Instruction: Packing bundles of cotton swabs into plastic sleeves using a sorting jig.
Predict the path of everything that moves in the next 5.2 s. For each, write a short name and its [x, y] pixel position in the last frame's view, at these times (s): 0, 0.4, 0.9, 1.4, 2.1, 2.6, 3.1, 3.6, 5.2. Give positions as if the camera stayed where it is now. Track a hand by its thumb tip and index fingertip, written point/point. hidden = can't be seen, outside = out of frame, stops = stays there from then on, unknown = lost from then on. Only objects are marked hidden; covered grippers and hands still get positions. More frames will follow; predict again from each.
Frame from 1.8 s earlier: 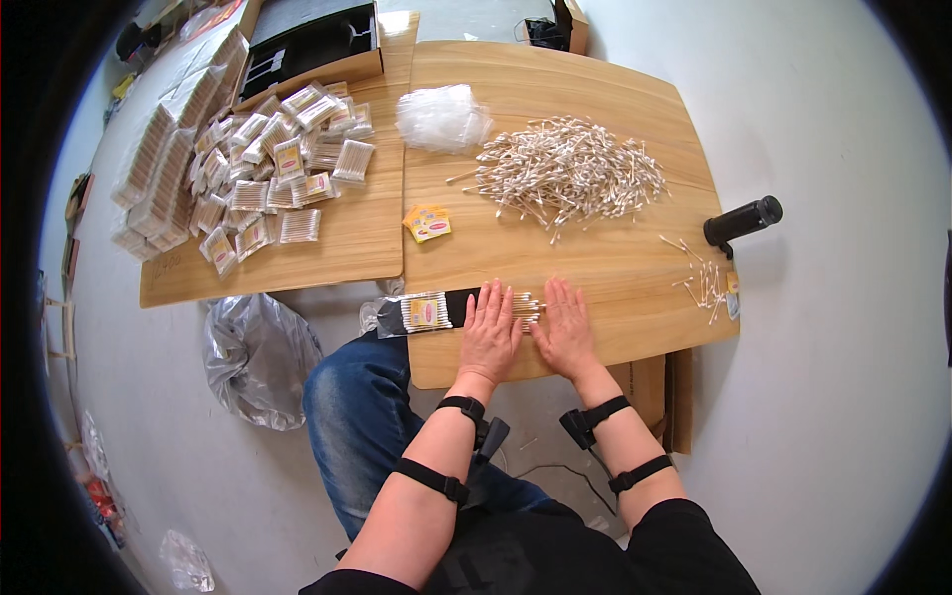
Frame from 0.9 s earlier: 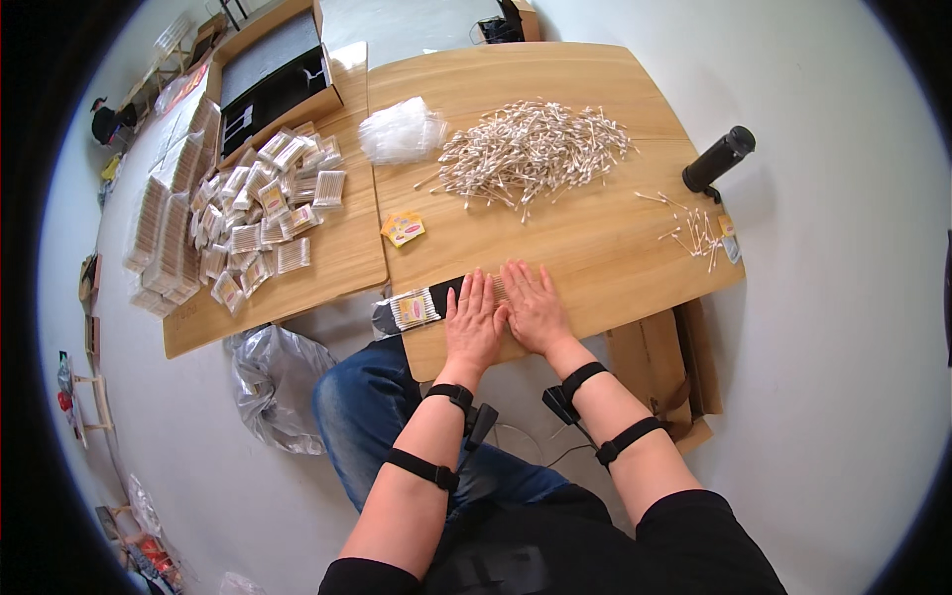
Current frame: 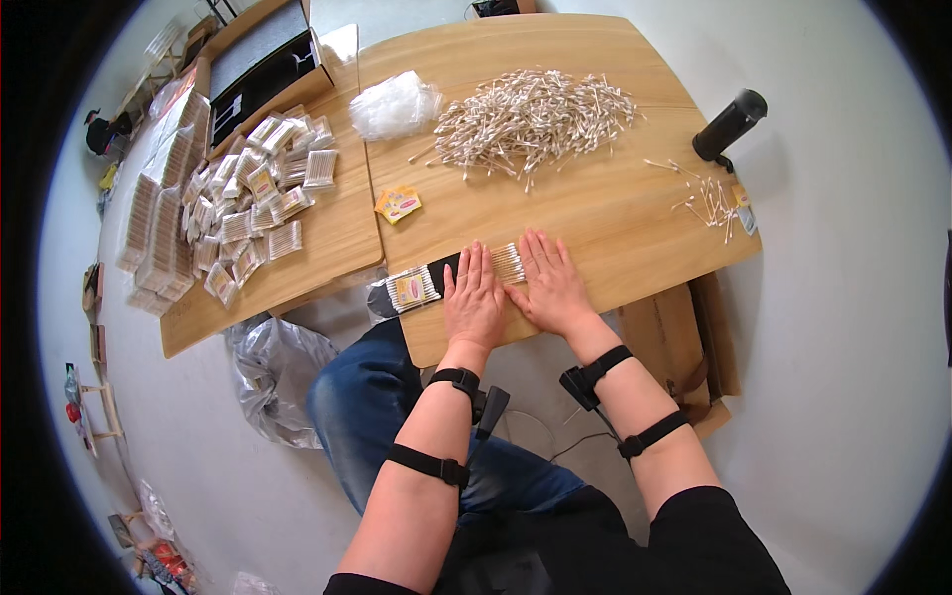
right hand: [510, 286]/[523, 239] [507, 287]/[520, 237] [511, 286]/[519, 236] [540, 270]/[536, 263] [539, 272]/[541, 269] [543, 279]/[546, 273] [538, 274]/[542, 268] [535, 268]/[537, 263] [540, 277]/[533, 271]

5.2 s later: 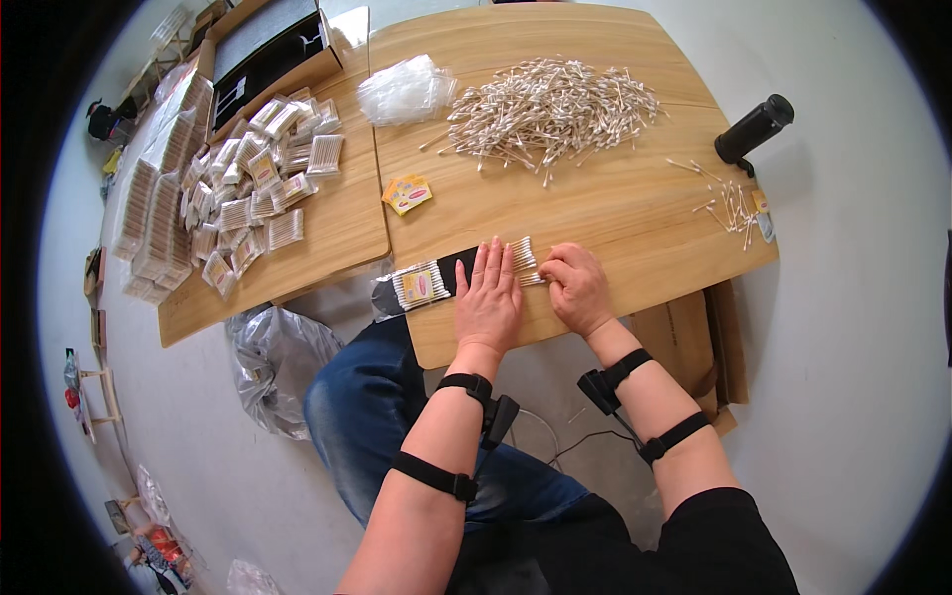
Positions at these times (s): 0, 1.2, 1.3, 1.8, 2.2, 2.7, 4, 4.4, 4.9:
single cotton swab: hidden hidden hidden hidden hidden hidden [505, 227] [522, 192] [522, 192]
right hand: [553, 276]/[547, 270] [550, 273]/[537, 260] [549, 273]/[537, 260] [547, 272]/[534, 253] [545, 269]/[534, 252] [543, 269]/[533, 247] [542, 245]/[533, 236] [543, 275]/[537, 241] unknown

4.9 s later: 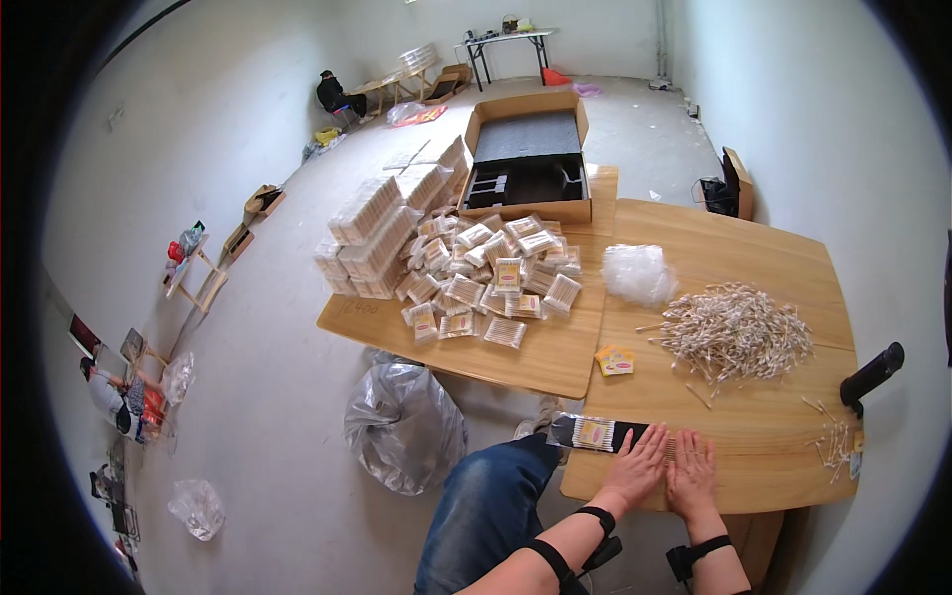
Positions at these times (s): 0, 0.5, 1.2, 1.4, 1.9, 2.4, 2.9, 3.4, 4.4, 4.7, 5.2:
row of cotton swabs: [669, 449] [661, 440] [661, 442] [653, 441] [621, 430] hidden hidden hidden hidden hidden hidden
left hand: [663, 463]/[666, 432] [651, 446]/[654, 427] [574, 407]/[568, 398] [578, 411]/[574, 400] [580, 413]/[576, 398] [565, 399]/[565, 398] [576, 399]/[573, 416] [576, 399]/[570, 417] [631, 446]/[636, 423] [664, 458]/[670, 428] [665, 456]/[666, 426]

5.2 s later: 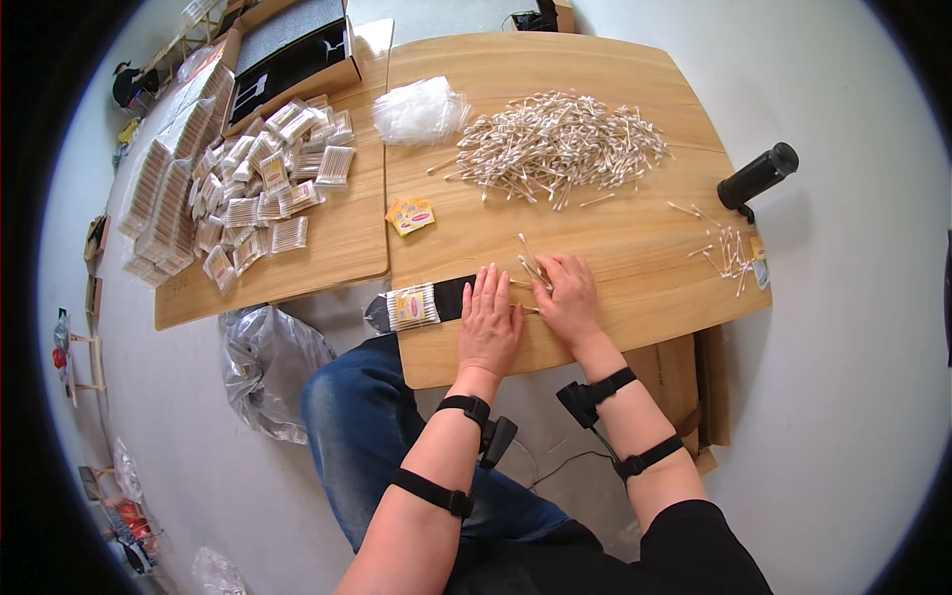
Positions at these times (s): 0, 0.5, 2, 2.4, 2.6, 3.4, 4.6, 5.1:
small bunch of cotton swabs: [533, 277] [520, 280] [520, 298] [513, 298] [512, 298] [520, 302] [511, 297] [524, 299]
left hand: [519, 307]/[505, 272] [514, 304]/[508, 279] [520, 319]/[508, 281] [513, 322]/[503, 285] [510, 322]/[501, 283] [519, 329]/[509, 290] stops
right hand: [538, 282]/[543, 261] [547, 289]/[547, 280] [523, 328]/[537, 284] [522, 317]/[525, 282] [522, 313]/[523, 281] [497, 207]/[488, 172] [517, 280]/[515, 278] [575, 269]/[578, 264]

